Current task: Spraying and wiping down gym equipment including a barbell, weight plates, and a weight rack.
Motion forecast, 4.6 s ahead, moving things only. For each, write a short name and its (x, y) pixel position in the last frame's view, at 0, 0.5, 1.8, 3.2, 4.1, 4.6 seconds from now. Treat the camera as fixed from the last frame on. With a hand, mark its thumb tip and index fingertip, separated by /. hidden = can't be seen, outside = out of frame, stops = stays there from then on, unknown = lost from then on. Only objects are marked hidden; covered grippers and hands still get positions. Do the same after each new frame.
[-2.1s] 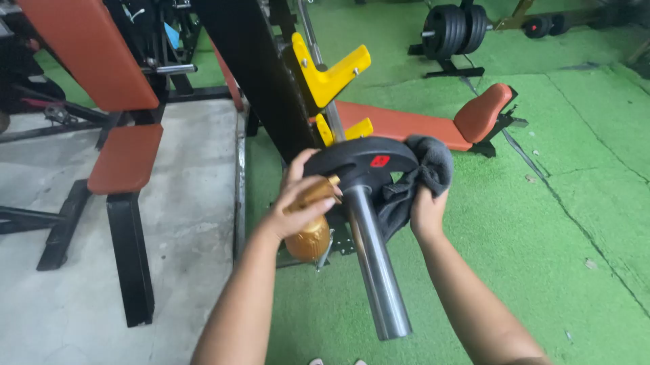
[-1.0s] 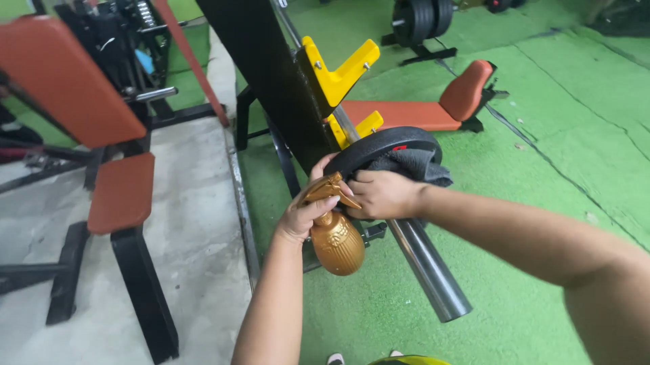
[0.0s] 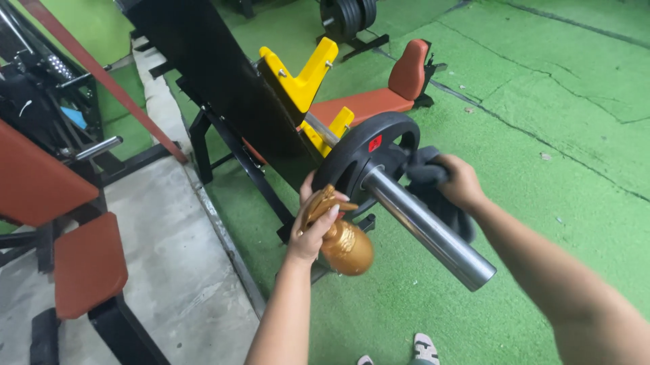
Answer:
gold spray bottle: (342, 240) (327, 233) (337, 237) (309, 284) (326, 257) (319, 260)
dark gray cleaning cloth: (432, 182) (394, 146) (377, 141) (348, 212) (368, 163) (391, 186)
left hand: (333, 208)/(341, 201) (354, 200)/(358, 189) (363, 202)/(360, 187) (315, 251)/(321, 213) (339, 223)/(346, 214) (324, 223)/(329, 214)
right hand: (434, 180)/(430, 163) (396, 168)/(398, 146) (392, 159)/(381, 122) (336, 239)/(351, 215) (365, 178)/(371, 155) (414, 154)/(412, 130)

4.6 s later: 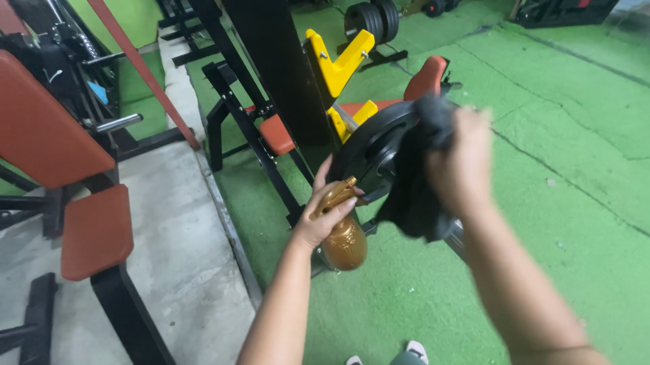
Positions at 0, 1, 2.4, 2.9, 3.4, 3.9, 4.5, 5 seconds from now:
gold spray bottle: (343, 235) (371, 208) (365, 221) (370, 212) (335, 223) (318, 228) (323, 243) (341, 243)
dark gray cleaning cloth: (418, 172) (347, 152) (408, 140) (414, 180) (345, 214) (376, 171) (374, 207) (514, 125)
left hand: (352, 201)/(357, 194) (384, 192)/(371, 182) (369, 194)/(359, 185) (371, 185)/(366, 176) (342, 194)/(341, 183) (327, 204)/(329, 187) (342, 219)/(346, 206) (345, 221)/(348, 208)
right hand: (444, 145)/(445, 121) (331, 137)/(310, 141) (392, 121)/(380, 117) (395, 157)/(381, 148) (335, 193)/(317, 195) (368, 179)/(380, 159) (387, 208)/(386, 186) (515, 120)/(524, 100)

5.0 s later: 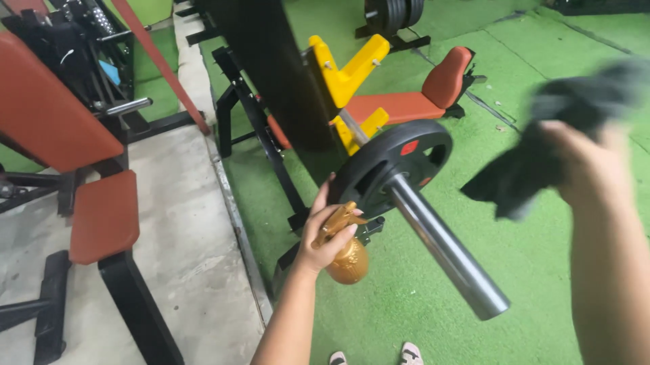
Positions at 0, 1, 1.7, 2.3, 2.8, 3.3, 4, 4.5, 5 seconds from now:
gold spray bottle: (345, 252) (392, 204) (423, 280) outside outside outside outside outside outside
dark gray cleaning cloth: (548, 132) (466, 135) (499, 182) (573, 268) outside outside outside outside outside
black 5 kg weight plate: (391, 172) (419, 145) (449, 209) (540, 324) outside outside outside outside outside
left hand: (351, 229)/(354, 214) (376, 185)/(356, 150) (406, 265)/(387, 222) outside/(471, 335) outside outside outside outside outside
right hand: (551, 127)/(563, 101) (462, 123)/(458, 105) (484, 185)/(488, 157) (556, 272)/(550, 240) outside outside outside outside outside

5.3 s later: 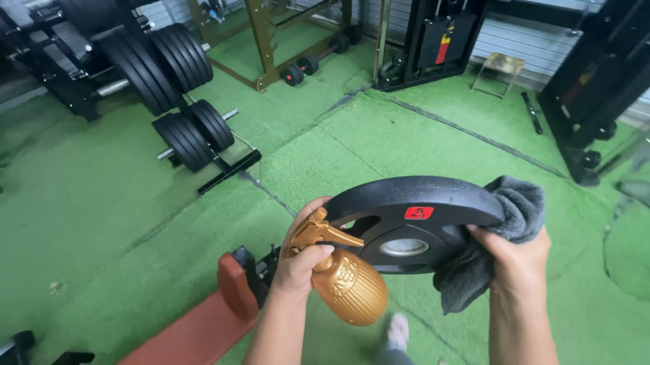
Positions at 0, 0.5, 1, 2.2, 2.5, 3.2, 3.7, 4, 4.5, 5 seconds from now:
gold spray bottle: (344, 281) (350, 179) (306, 127) (197, 53) (166, 59) (122, 70) (96, 54) (86, 32) outside outside
dark gray cleaning cloth: (500, 229) (451, 122) (383, 67) outside (198, 7) (159, 14) (144, 8) outside outside outside
black 5 kg weight plate: (405, 227) (386, 124) (329, 73) (197, 13) (166, 23) (123, 29) (103, 17) outside outside outside
left hand: (322, 250)/(329, 200) (330, 160)/(327, 129) (287, 113)/(276, 89) (178, 45)/(160, 35) (145, 51)/(126, 40) (99, 61)/(82, 48) (77, 42)/(71, 32) (70, 20)/(71, 8) outside outside
right hand: (473, 226)/(497, 196) (433, 126)/(444, 103) (369, 73)/(377, 49) (219, 8)/outside (190, 16)/outside (151, 22)/(149, 0) (135, 16)/outside (137, 6)/outside outside outside

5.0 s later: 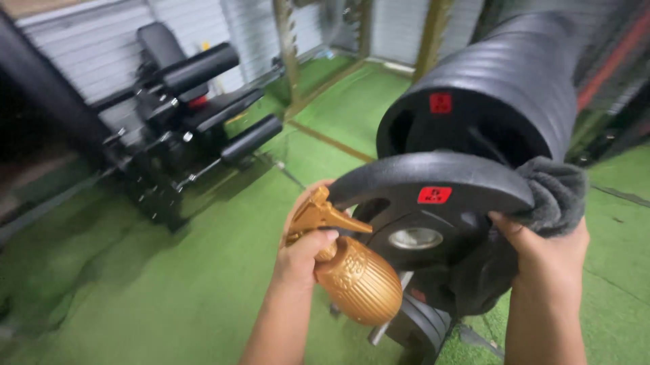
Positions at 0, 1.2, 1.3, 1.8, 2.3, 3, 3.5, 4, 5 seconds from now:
gold spray bottle: (352, 271) (332, 194) (335, 192) (324, 196) (285, 215) (277, 224) (278, 220) (308, 176) (336, 146)
dark gray cleaning cloth: (538, 211) (528, 241) (540, 247) (561, 245) (412, 211) (374, 234) (362, 224) (544, 189) (461, 78)
black 5 kg weight plate: (421, 223) (369, 147) stops
left hand: (326, 235)/(331, 183) (322, 160)/(337, 101) (322, 159)/(338, 101) (306, 173)/(318, 118) (274, 197)/(287, 142) (281, 211)/(296, 153) (284, 208)/(301, 160) (336, 132)/(354, 138) (370, 91)/(369, 81)
right hand: (491, 214)/(542, 171) (536, 243)/(565, 236) (570, 249)/(581, 238) (617, 263)/(642, 233) (329, 198)/(329, 184) (384, 229)/(401, 218) (406, 195)/(376, 188) (589, 178)/(598, 153) (385, 74)/(381, 65)

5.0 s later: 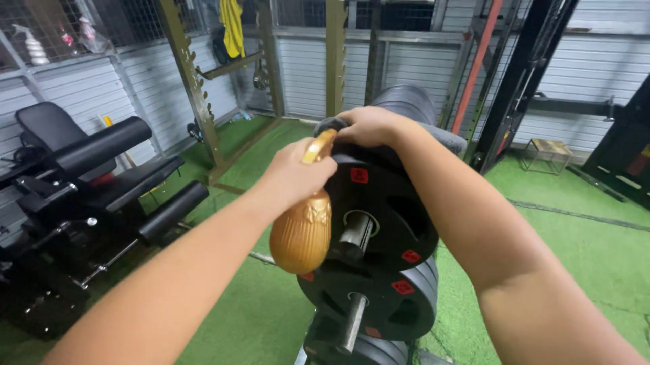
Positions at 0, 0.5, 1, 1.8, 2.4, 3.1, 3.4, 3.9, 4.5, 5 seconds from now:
gold spray bottle: (303, 221) (299, 221) (298, 227) (291, 224) (298, 255) (289, 270) (293, 267) (303, 266) (272, 282) (260, 324)
dark gray cleaning cloth: (406, 137) (442, 179) (423, 121) (437, 184) (427, 204) (481, 191) (411, 331) (517, 298) (412, 221) (398, 280)
left hand: (329, 161)/(323, 149) (328, 171)/(318, 135) (333, 178)/(334, 160) (316, 173)/(313, 139) (326, 207)/(328, 196) (317, 230)/(323, 223) (327, 230)/(331, 223) (338, 224)/(356, 174) (284, 233)/(292, 201) (267, 277)/(276, 257)
right hand: (336, 139)/(327, 131) (442, 176)/(448, 169) (358, 127)/(344, 115) (438, 180)/(416, 180) (420, 230)/(433, 187) (466, 207)/(467, 201) (422, 259)/(401, 247) (548, 271)/(531, 255) (336, 204)/(352, 179) (384, 276)/(390, 266)

